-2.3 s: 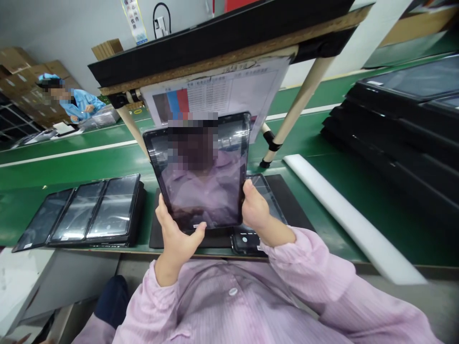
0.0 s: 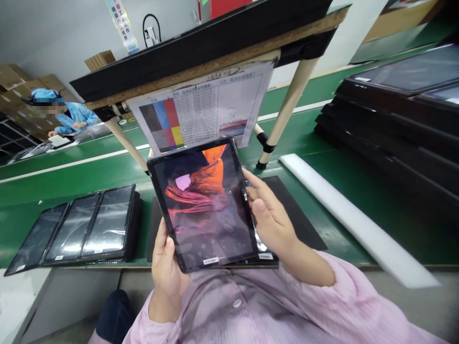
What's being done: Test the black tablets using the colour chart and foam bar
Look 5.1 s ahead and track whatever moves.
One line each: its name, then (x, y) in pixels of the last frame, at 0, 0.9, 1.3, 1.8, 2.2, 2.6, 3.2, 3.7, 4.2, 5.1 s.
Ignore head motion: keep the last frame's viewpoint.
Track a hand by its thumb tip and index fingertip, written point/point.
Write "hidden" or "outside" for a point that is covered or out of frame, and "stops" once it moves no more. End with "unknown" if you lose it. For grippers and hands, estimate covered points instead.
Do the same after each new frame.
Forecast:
black tablet: (204, 205) (197, 183) (195, 185) (194, 186) (191, 207) (198, 218) (191, 222) stops
black tablet: (261, 239) (261, 239) (261, 239) (261, 239) (261, 239) (261, 239) (261, 239) (259, 217) (198, 189) (195, 192)
left hand: (171, 234)/(164, 216) (209, 236)/(151, 214) (211, 238)/(149, 215) (212, 240)/(149, 217) (154, 228)/(155, 212) (164, 233)/(162, 220) (181, 228)/(168, 213) (228, 231)/(212, 216) (206, 236)/(156, 211) (208, 237)/(155, 218)
right hand: (252, 196)/(239, 169) (244, 179)/(216, 179) stops

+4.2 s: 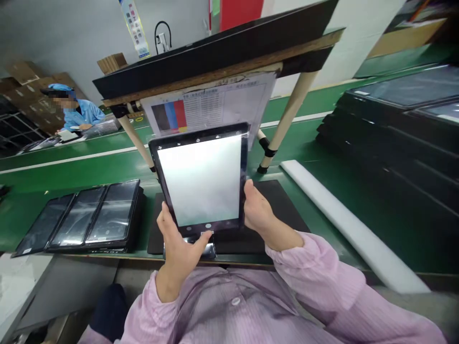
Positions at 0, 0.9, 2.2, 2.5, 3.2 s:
black tablet: (203, 182) (196, 188) (273, 210) (281, 210) (256, 204)
left hand: (207, 228)/(161, 201) (208, 229)/(160, 207) (221, 220)/(214, 211) (218, 222)/(211, 215) (225, 222)/(219, 210)
right hand: (246, 176)/(217, 184) (242, 180)/(219, 186) (289, 182)/(279, 194) (301, 174)/(292, 193) (255, 213)/(245, 210)

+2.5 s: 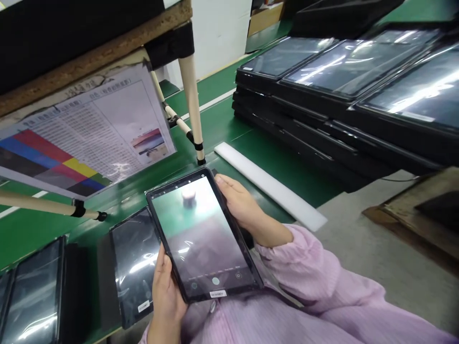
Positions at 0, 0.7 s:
black tablet: (201, 234) (198, 223)
right hand: (214, 175)/(217, 193) (197, 222)/(190, 220)

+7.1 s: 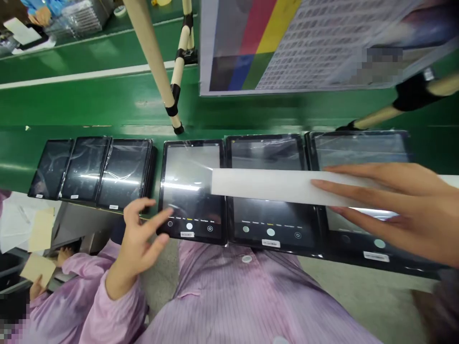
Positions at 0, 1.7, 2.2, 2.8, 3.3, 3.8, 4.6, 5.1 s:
white foam bar: (337, 189) (351, 191) (392, 192) outside outside outside outside outside
left hand: (167, 230)/(171, 209) (165, 234)/(177, 221) (248, 241)/(263, 232) (262, 251)/(275, 236) (329, 271)/(336, 258) (406, 272)/(433, 261) (330, 269)/(356, 263) (251, 264)/(261, 250)
right hand: (340, 203)/(322, 184) (344, 197)/(314, 176) (397, 202)/(374, 178) outside/(446, 198) outside outside outside unknown

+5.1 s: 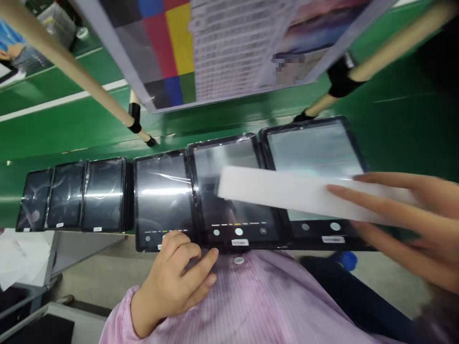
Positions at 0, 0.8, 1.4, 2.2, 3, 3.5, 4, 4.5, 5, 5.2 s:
black tablet: (164, 199) (169, 198) (153, 196) (110, 201) (117, 201) (126, 201) (128, 215) (132, 216) (139, 216) (142, 215)
white foam bar: outside (279, 186) (292, 186) (291, 178) (291, 182) (287, 181) (318, 182) (316, 239) (301, 199) (299, 200)
left hand: (207, 269)/(217, 253) (131, 201)/(137, 196) (103, 203)/(108, 186) (31, 239)/(36, 213) (53, 229)/(56, 208) (65, 223)/(71, 201) (67, 238)/(69, 217) (76, 235)/(78, 215) (88, 229)/(89, 211) (91, 228)/(91, 212)

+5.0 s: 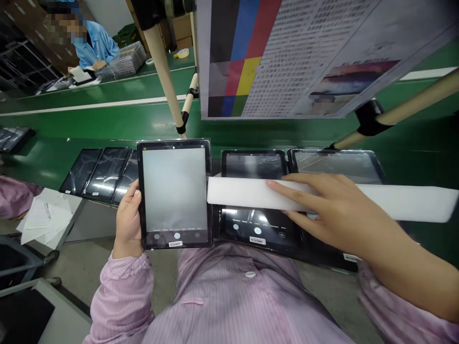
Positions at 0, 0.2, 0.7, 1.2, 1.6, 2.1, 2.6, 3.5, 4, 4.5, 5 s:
black tablet: (175, 194) (176, 195) (175, 198) (187, 194) (189, 196) (189, 196) (189, 196) (190, 195) (187, 190) (181, 187) (183, 189)
white foam bar: (330, 198) (328, 199) (348, 200) (345, 204) (349, 202) (365, 213) (330, 210) (302, 183) (306, 188) (318, 193) (333, 193)
left hand: (140, 189)/(140, 178) (141, 189)/(140, 179) (142, 192)/(141, 182) (161, 179)/(165, 175) (189, 161)/(196, 155) (206, 150)/(213, 154) (198, 148)/(203, 152) (170, 159)/(169, 158) (165, 153)/(161, 154) (151, 149)/(148, 151) (153, 148)/(150, 150)
right hand: (287, 200)/(270, 183) (288, 201)/(271, 186) (315, 199)/(309, 172) (313, 202)/(312, 172) (310, 201)/(308, 171) (333, 215)/(336, 182) (294, 208)/(280, 181) (275, 192)/(258, 179) (282, 197)/(260, 179) (290, 204)/(272, 180) (298, 204)/(276, 181)

